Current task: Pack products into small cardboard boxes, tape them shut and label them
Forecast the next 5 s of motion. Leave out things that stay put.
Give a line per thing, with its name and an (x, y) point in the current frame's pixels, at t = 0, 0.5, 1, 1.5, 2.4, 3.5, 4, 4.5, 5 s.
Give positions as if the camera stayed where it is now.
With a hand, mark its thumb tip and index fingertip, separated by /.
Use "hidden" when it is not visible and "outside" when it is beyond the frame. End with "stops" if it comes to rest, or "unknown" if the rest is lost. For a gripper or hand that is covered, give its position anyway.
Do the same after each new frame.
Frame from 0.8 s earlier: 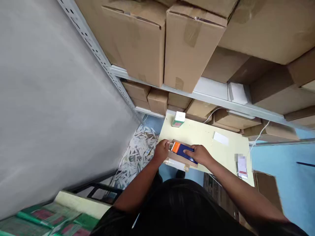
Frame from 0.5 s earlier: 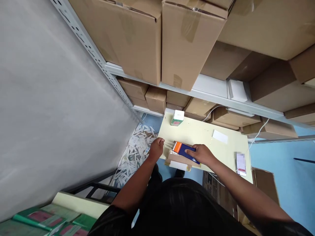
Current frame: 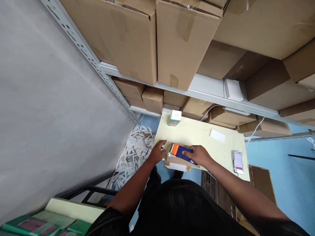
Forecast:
small brown cardboard box: (179, 161) (182, 159) (189, 154) (193, 155) (193, 155) (209, 158) (193, 152) (196, 156) (194, 165)
blue and orange tape dispenser: (182, 152) (182, 154) (212, 158) (212, 158) (218, 160) (214, 155) stops
left hand: (166, 149)/(167, 140) (172, 164)/(179, 143) (172, 162)/(179, 143) (173, 162)/(180, 142) (175, 153)/(171, 139) (178, 161)/(179, 148) (176, 145)/(174, 144) (175, 148)/(172, 150) (179, 160)/(174, 152)
right hand: (183, 152)/(188, 154) (183, 153)/(188, 156) (214, 158)/(221, 163) (210, 154)/(218, 159) (227, 163)/(222, 169) (216, 160)/(211, 155) (202, 152)/(199, 152) (208, 157)/(202, 154) (202, 166)/(200, 159)

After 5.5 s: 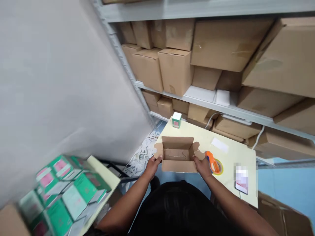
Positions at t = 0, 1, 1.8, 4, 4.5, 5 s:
small brown cardboard box: (179, 155) (67, 216) outside (176, 138) (174, 133) (174, 133)
small crumpled white paper: hidden hidden outside (176, 141) stops
left hand: (162, 155)/(164, 154) outside outside (173, 117)/(171, 113) (175, 113)/(173, 108) (168, 114)/(167, 110)
right hand: (194, 156)/(193, 155) (63, 219)/(80, 213) outside/(45, 235) (191, 149)/(192, 148) (191, 153)/(193, 155) (189, 127)/(189, 129)

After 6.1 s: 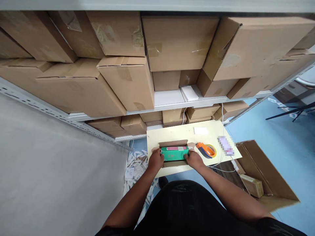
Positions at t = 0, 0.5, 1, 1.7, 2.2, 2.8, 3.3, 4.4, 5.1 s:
small brown cardboard box: (174, 154) (173, 155) (178, 155) outside hidden hidden hidden outside (184, 155)
green product carton: (174, 153) (174, 154) (176, 153) outside outside outside outside outside (182, 154)
crumpled white paper: hidden hidden hidden hidden hidden hidden hidden (160, 234) (182, 152)
left hand: (162, 155)/(163, 150) (160, 159)/(157, 150) (167, 161)/(166, 159) outside unknown
right hand: (186, 154)/(188, 155) (189, 155)/(192, 159) (189, 155)/(190, 150) (160, 215)/(155, 200) outside outside outside (182, 225)/(177, 213) (196, 154)/(193, 152)

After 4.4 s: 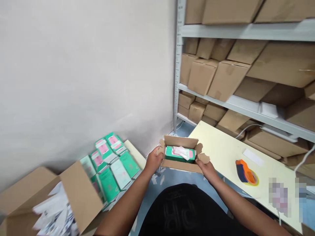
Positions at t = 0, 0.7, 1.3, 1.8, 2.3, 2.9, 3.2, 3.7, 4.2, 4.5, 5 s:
small brown cardboard box: (182, 154) (220, 143) (220, 136) (220, 136) (221, 137) (220, 138) (220, 139) (217, 138) (219, 136) stops
blue and orange tape dispenser: (247, 173) (247, 173) (247, 173) (247, 173) (247, 173) (242, 168) (250, 162) (220, 138) stops
green product carton: (180, 154) (219, 142) (221, 137) (221, 137) (221, 137) hidden hidden hidden hidden hidden hidden
crumpled white paper: (182, 152) (220, 143) (219, 139) (219, 139) hidden hidden hidden hidden hidden hidden hidden
left hand: (162, 152)/(161, 146) (208, 135)/(205, 133) (208, 132)/(211, 131) (207, 133)/(211, 132) (213, 127)/(212, 127) (212, 133)/(213, 134) (212, 134)/(215, 135) (214, 125)/(213, 131) (210, 125)/(210, 128) (205, 126)/(205, 128) (208, 135)/(210, 127)
right hand: (197, 159)/(196, 156) (233, 152)/(230, 151) (235, 149)/(230, 146) (231, 149)/(229, 147) (229, 147)/(233, 146) (241, 165)/(241, 165) (252, 159)/(250, 162) (223, 132)/(226, 139) (223, 130)/(227, 138) (223, 131)/(227, 139) (221, 131)/(225, 139)

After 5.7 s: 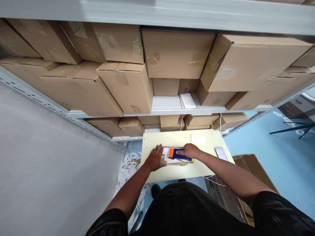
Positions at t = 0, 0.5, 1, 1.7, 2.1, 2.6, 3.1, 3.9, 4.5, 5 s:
small brown cardboard box: (173, 157) (175, 155) (174, 155) (174, 154) (174, 155) (175, 152) (185, 148) (189, 144) (180, 149) (181, 149)
blue and orange tape dispenser: (179, 154) (206, 157) (199, 161) (202, 155) (203, 155) (203, 155) (203, 153) (207, 162) (196, 175) (190, 177)
left hand: (166, 165)/(164, 147) (166, 164)/(164, 147) (166, 165)/(164, 147) (163, 154)/(157, 146) (161, 152)/(161, 149) (164, 164)/(161, 157) (182, 159)/(183, 159) (200, 148)/(198, 151) (191, 151)/(190, 149) (172, 154)/(177, 146)
right hand: (175, 153)/(183, 155) (203, 156)/(211, 158) (191, 153)/(197, 156) (201, 159)/(202, 160) (187, 152)/(184, 156) (189, 164)/(187, 155) (201, 157)/(201, 156) (206, 162)/(206, 171) (197, 169)/(192, 174) (193, 170)/(186, 173)

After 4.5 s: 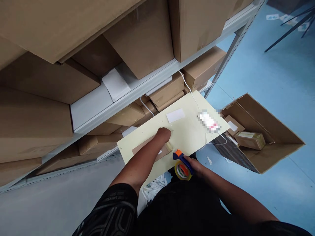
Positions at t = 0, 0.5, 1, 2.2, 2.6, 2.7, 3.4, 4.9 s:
small brown cardboard box: (152, 150) (148, 154) (146, 152) (150, 150) (149, 153) (149, 153) (152, 159) (156, 158)
blue and orange tape dispenser: (183, 165) (177, 169) (166, 149) (172, 171) (174, 152) (175, 154) (171, 151) (175, 156)
left hand: (172, 137)/(170, 136) (146, 159)/(149, 146) (151, 171)/(146, 153) (164, 164)/(153, 152) (156, 163)/(148, 149) (156, 163)/(148, 149) (162, 176)/(155, 158) (164, 180)/(154, 160)
right hand: (183, 155)/(181, 161) (180, 158)/(176, 162) (169, 140)/(167, 145) (177, 160)/(172, 164) (175, 141)/(173, 146) (177, 143)/(175, 149) (172, 140)/(170, 146) (179, 146)/(174, 152)

